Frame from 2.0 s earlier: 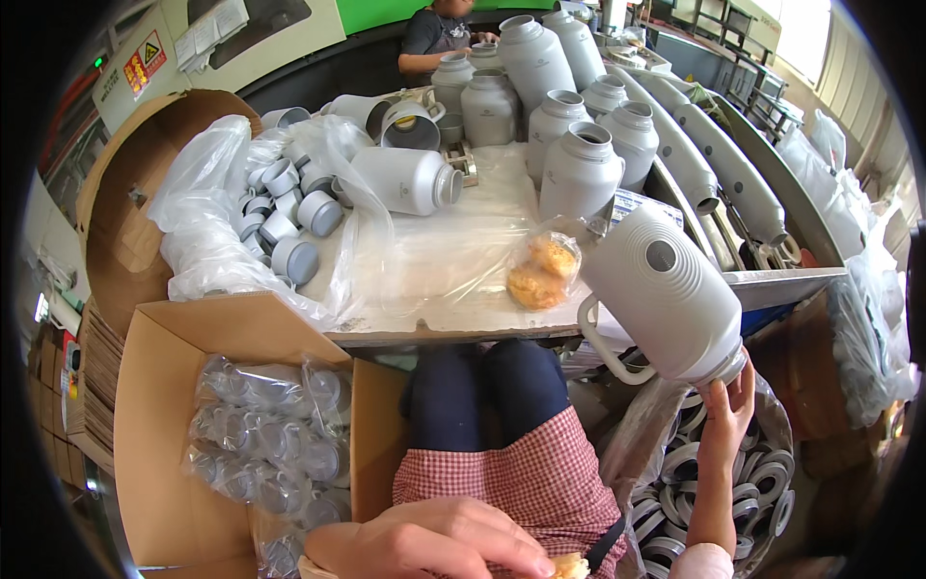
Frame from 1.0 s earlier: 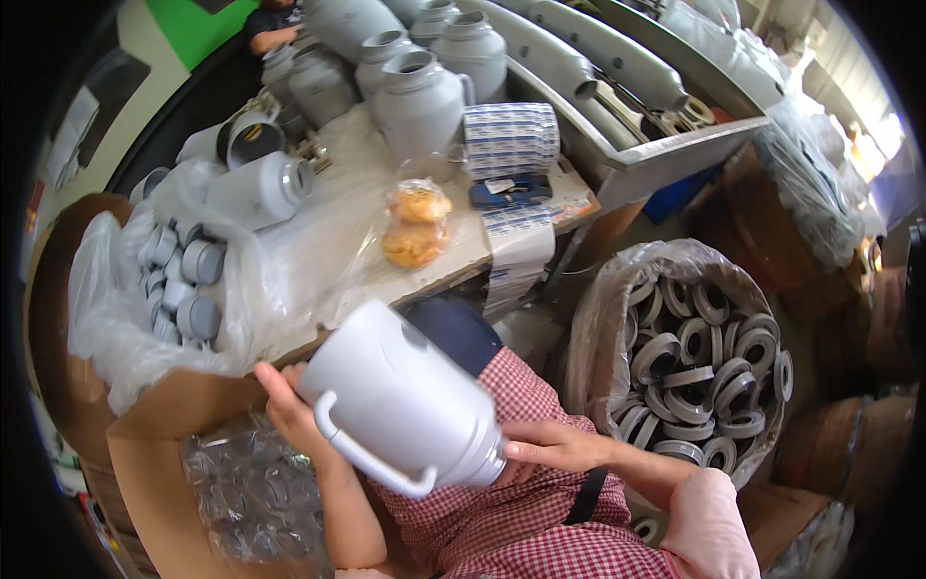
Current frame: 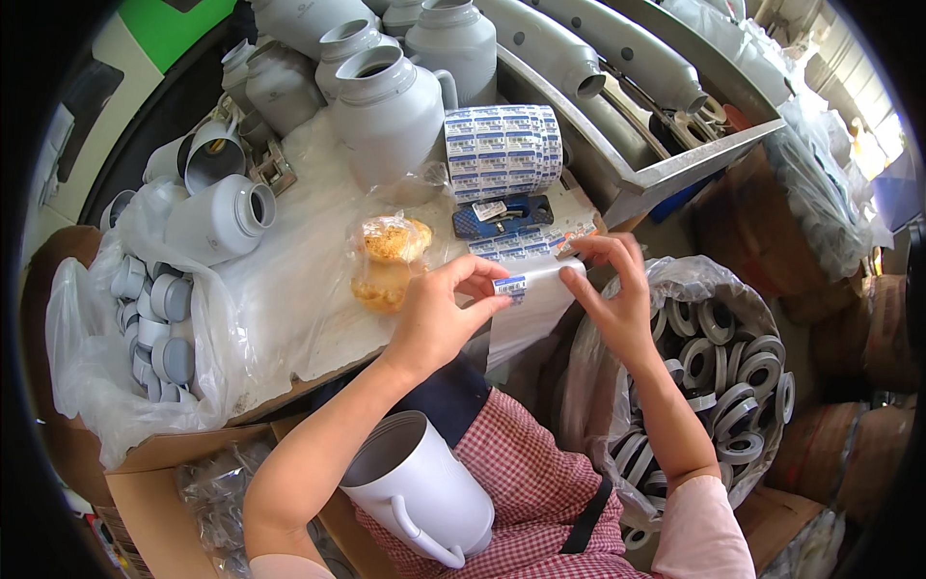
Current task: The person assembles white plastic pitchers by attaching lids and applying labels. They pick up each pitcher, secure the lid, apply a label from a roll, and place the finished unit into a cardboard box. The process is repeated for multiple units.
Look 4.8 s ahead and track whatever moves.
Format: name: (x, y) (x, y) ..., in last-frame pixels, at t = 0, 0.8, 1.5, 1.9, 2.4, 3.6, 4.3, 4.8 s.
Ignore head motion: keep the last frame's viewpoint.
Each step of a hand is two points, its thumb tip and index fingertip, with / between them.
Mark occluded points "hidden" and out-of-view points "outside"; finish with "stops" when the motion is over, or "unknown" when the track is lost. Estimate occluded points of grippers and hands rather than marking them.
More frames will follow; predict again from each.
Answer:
white plastic pitcher: (420, 486) (420, 486) (431, 501) (434, 502) (436, 499) (432, 527) (360, 480) (385, 477)
round gray base cap: hidden hidden hidden hidden hidden hidden (494, 436) (434, 480)
small blue-white barcode label: (509, 287) (536, 374) (387, 487) (392, 492) (391, 491) (533, 513) (381, 429) (381, 437)
label roll's backing strip: (528, 289) (511, 280) stops
left hand: (508, 302)/(504, 274) (363, 337)/(373, 346) (382, 489)/(376, 474) (385, 494)/(381, 482) (387, 492)/(381, 484) (335, 525)/(323, 503) (248, 496)/(269, 474) (278, 484)/(299, 466)
right hand: (561, 277)/(576, 245) (556, 378)/(553, 376) (411, 472)/(412, 466) (414, 483)/(416, 476) (413, 480)/(418, 473) (668, 366)/(663, 348) (524, 485)/(508, 436) (455, 549)/(434, 460)

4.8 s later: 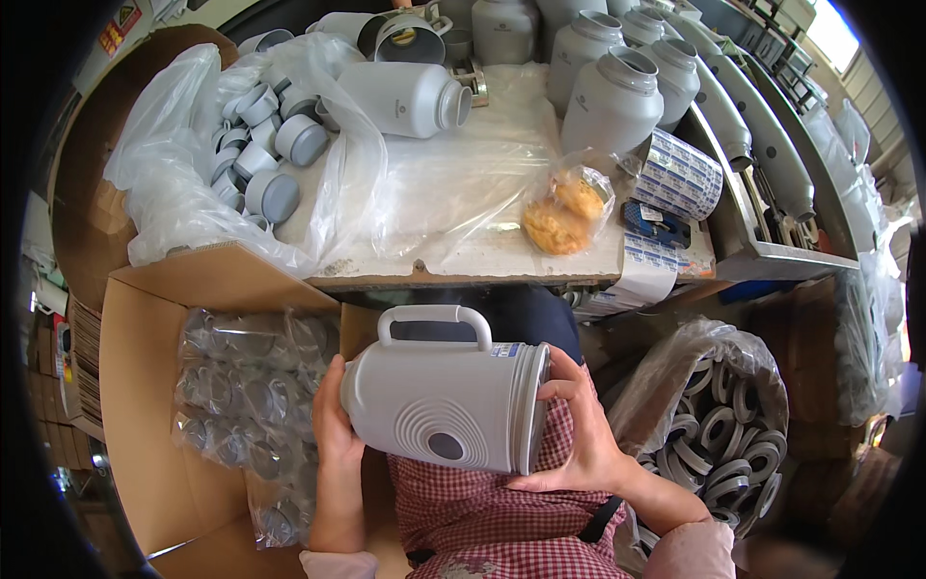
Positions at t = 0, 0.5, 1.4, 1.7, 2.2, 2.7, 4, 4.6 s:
white plastic pitcher: (441, 402) (457, 428) (500, 444) (500, 444) (501, 457) (504, 466) (500, 458) (500, 458)
round gray base cap: (532, 410) (533, 467) hidden hidden hidden hidden hidden hidden
gray-topped cup lid: (272, 197) (272, 197) (307, 139) (467, 311) (485, 347) (493, 372) (487, 365) (487, 365)
clear plastic bag: hidden hidden hidden hidden hidden hidden (429, 188) (487, 355)
small blue-white barcode label: (503, 350) hidden hidden (507, 526) hidden hidden hidden hidden
left hand: (330, 364)/(360, 355) (389, 413)/(370, 399) (316, 164)/(298, 128) (452, 262)/(470, 285) (411, 330)/(456, 297) (414, 342)/(484, 334) (406, 204)/(425, 200) (398, 437)/(416, 456)
right hand: (512, 488)/(545, 389) (562, 450)/(550, 485) (538, 365)/(534, 327) (493, 348)/(495, 252) (509, 323)/(496, 306) (519, 352)/(504, 333) (443, 160)/(445, 170) (540, 409)/(549, 411)

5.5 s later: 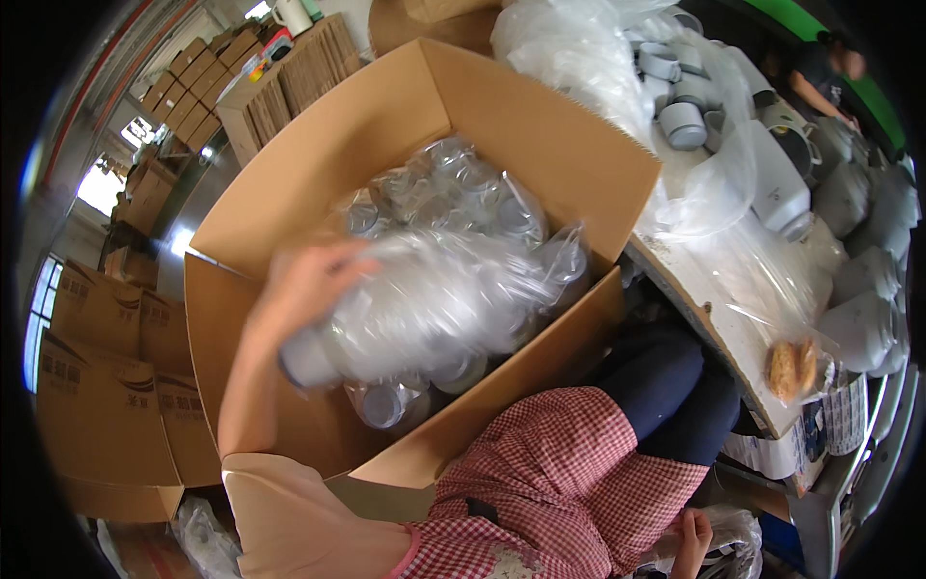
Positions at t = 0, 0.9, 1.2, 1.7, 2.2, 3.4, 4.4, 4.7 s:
white plastic pitcher: (888, 405) (888, 405) (886, 402) hidden hidden (695, 469) (675, 476) (662, 478)
small blue-white barcode label: hidden hidden hidden hidden hidden (792, 463) (701, 500) (694, 468)
left hand: (367, 280)/(365, 260) (437, 281)/(425, 267) (570, 308)/(560, 298) (602, 326)/(605, 325) (667, 396)/(680, 394) (785, 466)/(795, 456) (658, 422)/(669, 411) (665, 437)/(672, 430)
right hand: (690, 514)/(686, 513) (851, 486)/(854, 489) (862, 429)/(879, 447) unknown

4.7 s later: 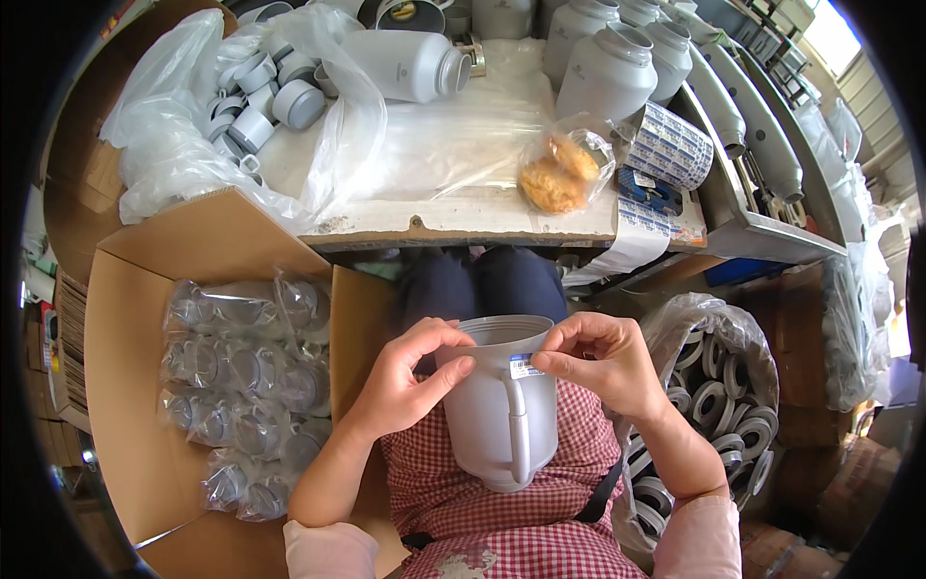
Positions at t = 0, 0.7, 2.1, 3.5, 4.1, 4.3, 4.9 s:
white plastic pitcher: (501, 404) (503, 399) (507, 415) (468, 391) (495, 401) (498, 390) (495, 420)
round gray base cap: hidden hidden (678, 435) (581, 410) hidden hidden hidden
gray-topped cup lid: (298, 104) (298, 104) (298, 104) (298, 104) (298, 104) (300, 100) (490, 307)
small blue-white barcode label: (525, 365) (513, 357) (558, 426) hidden hidden hidden (531, 491)
left hand: (469, 368)/(470, 354) (490, 370)/(483, 356) (436, 351)/(421, 355) (358, 366)/(377, 330) (295, 114)/(266, 103) (302, 112)/(269, 95) (466, 254)/(489, 267)
right hand: (538, 359)/(540, 353) (528, 353)/(533, 351) (700, 431)/(702, 420) (578, 375)/(558, 374) (525, 340)/(495, 323) (542, 315)/(504, 309) (538, 276)/(510, 252)

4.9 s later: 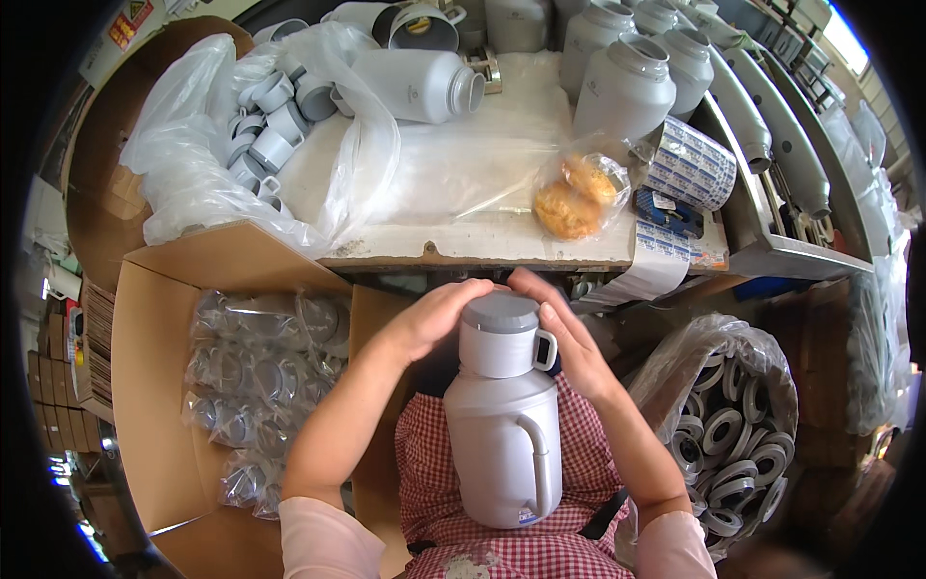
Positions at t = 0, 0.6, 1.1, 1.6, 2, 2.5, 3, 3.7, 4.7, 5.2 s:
white plastic pitcher: (502, 441) (508, 452) (510, 456) (504, 451) (504, 451) (504, 451) (504, 451) (451, 438) hidden hidden
white plastic pitcher: (744, 124) (744, 124) (744, 124) (744, 124) (744, 124) (744, 124) (744, 124) (744, 124) (744, 124) (759, 139)
gray-topped cup lid: (501, 333) (493, 354) (502, 366) (492, 352) (492, 352) (492, 352) (492, 352) (331, 397) hidden hidden
clear plastic bag: hidden hidden hidden (457, 177) (454, 172) (447, 185) (492, 368) (377, 452) hidden hidden
left hand: (478, 280)/(502, 292) (426, 335)/(485, 310) (462, 334)/(495, 336) (441, 239)/(431, 209) (426, 188)/(403, 171) (351, 196)/(369, 179) (421, 461)/(430, 472) (411, 508)/(415, 482) (217, 422)/(217, 423) (316, 391)/(309, 394)
right hand: (547, 307)/(521, 279) (525, 316)/(510, 320) (513, 305)/(517, 311) (436, 181)/(449, 186) (475, 114)/(468, 135) (541, 130)/(523, 153) (560, 454)/(564, 447) (633, 446)/(630, 442) (666, 314)/(661, 327) (753, 167)/(786, 166)

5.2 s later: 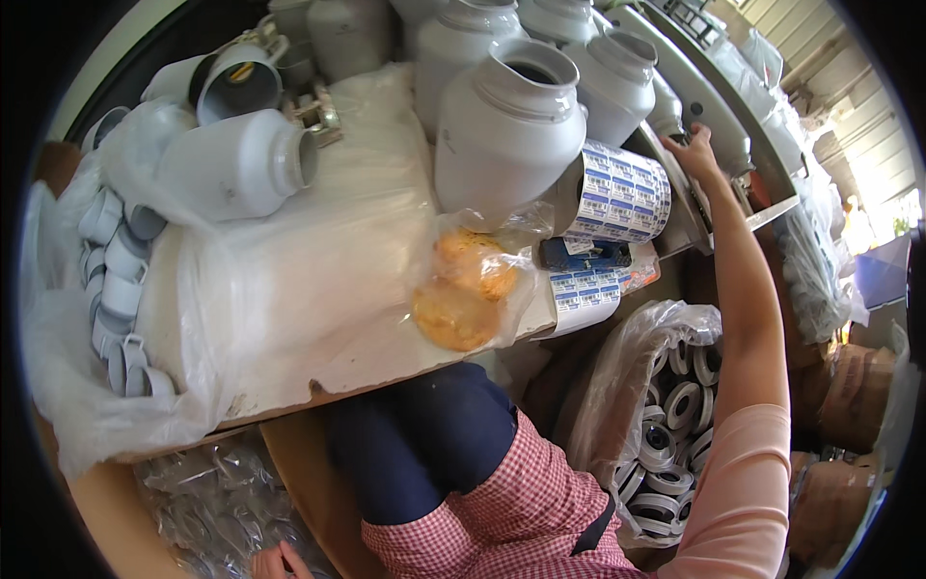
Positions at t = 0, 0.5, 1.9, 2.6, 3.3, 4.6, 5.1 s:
white plastic pitcher: (663, 104) (750, 133) (482, 525) (469, 518) (465, 562) (479, 558) (479, 548)
small blue-white barcode label: hidden hidden (616, 279) (603, 274) (466, 527) (583, 511) (565, 525)
left hand: (283, 544)/(279, 547) (300, 536)/(306, 547) (442, 475)/(429, 495) (398, 528)/(405, 522) (444, 541)/(430, 531) outside (419, 566)/(385, 564)
right hand: (660, 138)/(696, 127) (761, 197)/(789, 174) (628, 285)/(619, 291) (618, 288)/(617, 276) (482, 518)/(482, 511) (595, 442)/(573, 450) (668, 368)/(672, 353)

